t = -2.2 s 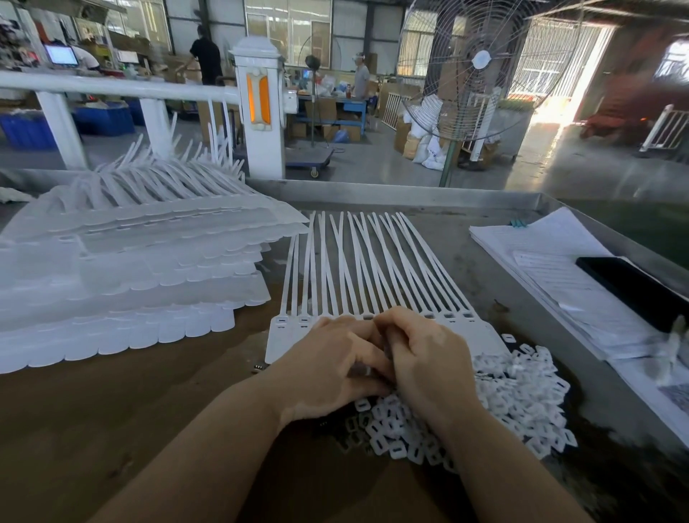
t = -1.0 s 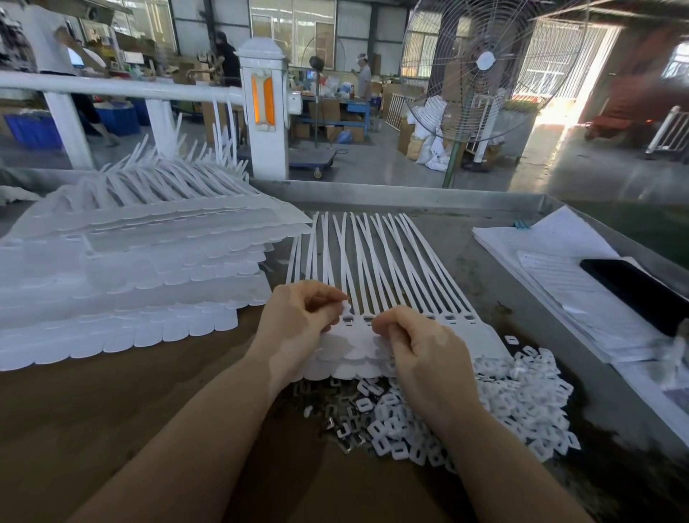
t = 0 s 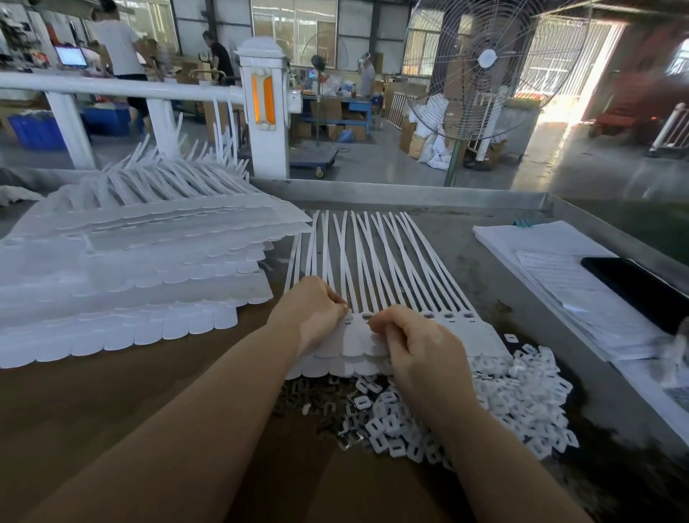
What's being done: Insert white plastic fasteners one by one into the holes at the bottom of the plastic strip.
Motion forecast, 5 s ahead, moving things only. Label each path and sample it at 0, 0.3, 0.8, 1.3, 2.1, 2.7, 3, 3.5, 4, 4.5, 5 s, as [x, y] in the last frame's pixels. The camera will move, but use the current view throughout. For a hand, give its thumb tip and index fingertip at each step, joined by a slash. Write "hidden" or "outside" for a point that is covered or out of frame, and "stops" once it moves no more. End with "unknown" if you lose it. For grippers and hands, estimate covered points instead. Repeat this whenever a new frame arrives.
left hand: [348, 304]/[349, 311] [345, 308]/[350, 311] [348, 313]/[342, 298] [372, 327]/[379, 329] [393, 381]/[397, 377] [359, 310]/[367, 312] [364, 324]/[368, 321] [353, 297]/[360, 293] [366, 293]/[369, 292] [366, 299]/[371, 300] [364, 302]/[369, 297]
right hand: [385, 320]/[366, 322] [385, 322]/[367, 324] [386, 323]/[369, 325] [403, 313]/[383, 313] [413, 310]/[395, 306] [405, 315]/[389, 313] stops

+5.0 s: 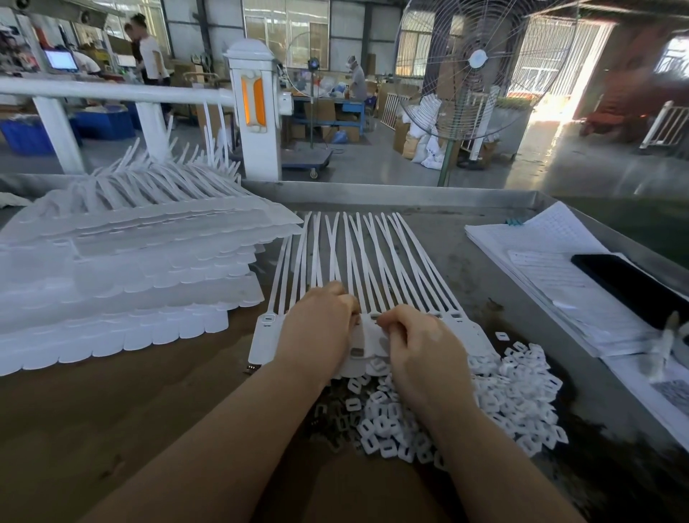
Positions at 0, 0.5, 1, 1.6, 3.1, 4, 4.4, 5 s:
left hand: [355, 304]/[360, 299] [352, 306]/[362, 299] [355, 305]/[358, 303] [365, 310]/[357, 312] [380, 381]/[397, 370] [388, 384]/[397, 377] [388, 382]/[402, 368] [394, 390]/[408, 380]

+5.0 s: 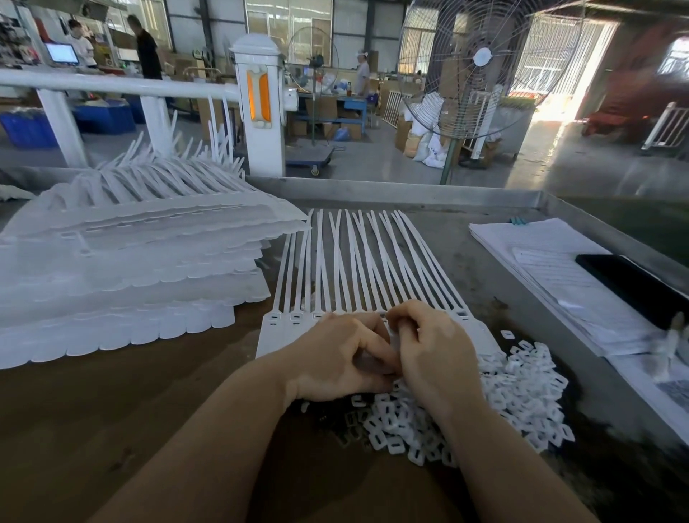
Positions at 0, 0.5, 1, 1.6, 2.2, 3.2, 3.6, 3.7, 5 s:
left hand: [402, 386]/[416, 377] [396, 344]/[401, 341] [363, 301]/[366, 297] [382, 306]/[383, 309] [379, 306]/[378, 304] stops

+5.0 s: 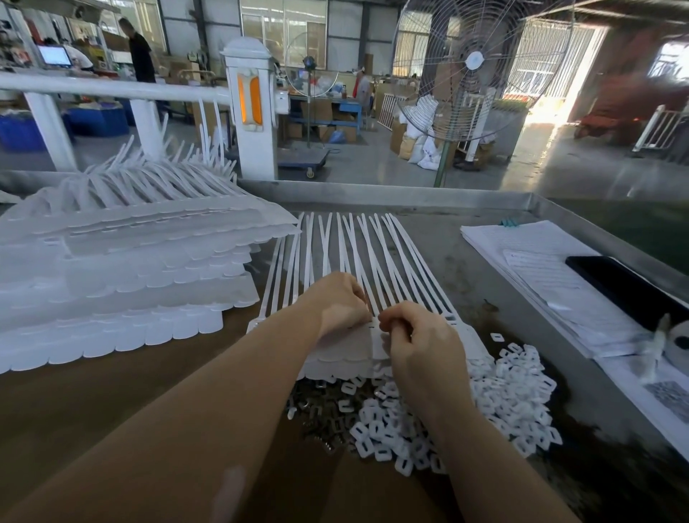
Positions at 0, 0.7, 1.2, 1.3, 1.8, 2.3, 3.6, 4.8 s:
left hand: [370, 313]/[371, 308] [388, 366]/[394, 367] [377, 362]/[391, 360] [376, 362]/[388, 359] [368, 328]/[376, 333] [354, 317]/[365, 314] [389, 311]/[388, 312] [403, 354]/[411, 353]
right hand: [396, 316]/[377, 317] [396, 316]/[377, 315] [397, 317]/[378, 315] [396, 318]/[377, 316] [395, 318]/[377, 315] [394, 318]/[377, 316] [416, 312]/[394, 308] [419, 304]/[399, 300]

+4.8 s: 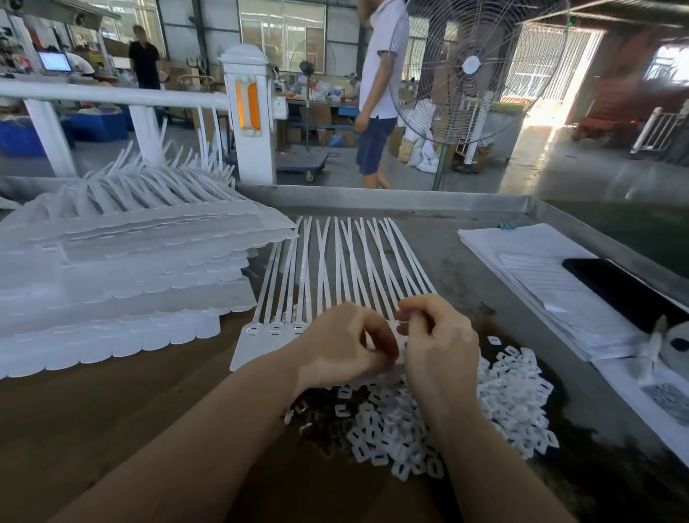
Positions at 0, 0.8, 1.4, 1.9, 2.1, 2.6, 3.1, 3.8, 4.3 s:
left hand: [400, 357]/[408, 357] [409, 383]/[419, 382] [376, 324]/[379, 321] [377, 312]/[377, 294] [392, 307]/[389, 293] [401, 309]/[401, 294] [397, 309]/[415, 294] [402, 310]/[410, 294] [408, 318]/[409, 289]
right hand: [416, 308]/[396, 304] [416, 314]/[401, 312] [415, 314]/[399, 316] [422, 313]/[405, 308] [436, 312]/[415, 304] stops

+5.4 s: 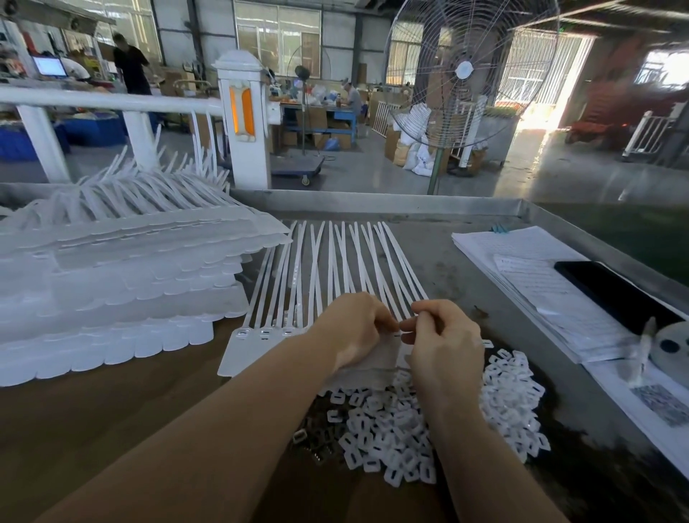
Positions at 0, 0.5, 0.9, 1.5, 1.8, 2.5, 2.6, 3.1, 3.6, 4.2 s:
left hand: [371, 317]/[398, 317] [363, 314]/[384, 310] [396, 328]/[397, 320] [301, 317]/[311, 312] [306, 325]/[317, 321] [308, 330]/[317, 323] stops
right hand: [425, 310]/[407, 305] [429, 308]/[410, 300] [421, 308]/[404, 303] [427, 334]/[409, 311] [413, 334]/[391, 312] [414, 337]/[390, 311] [415, 338]/[393, 311] [419, 338]/[394, 313] stops

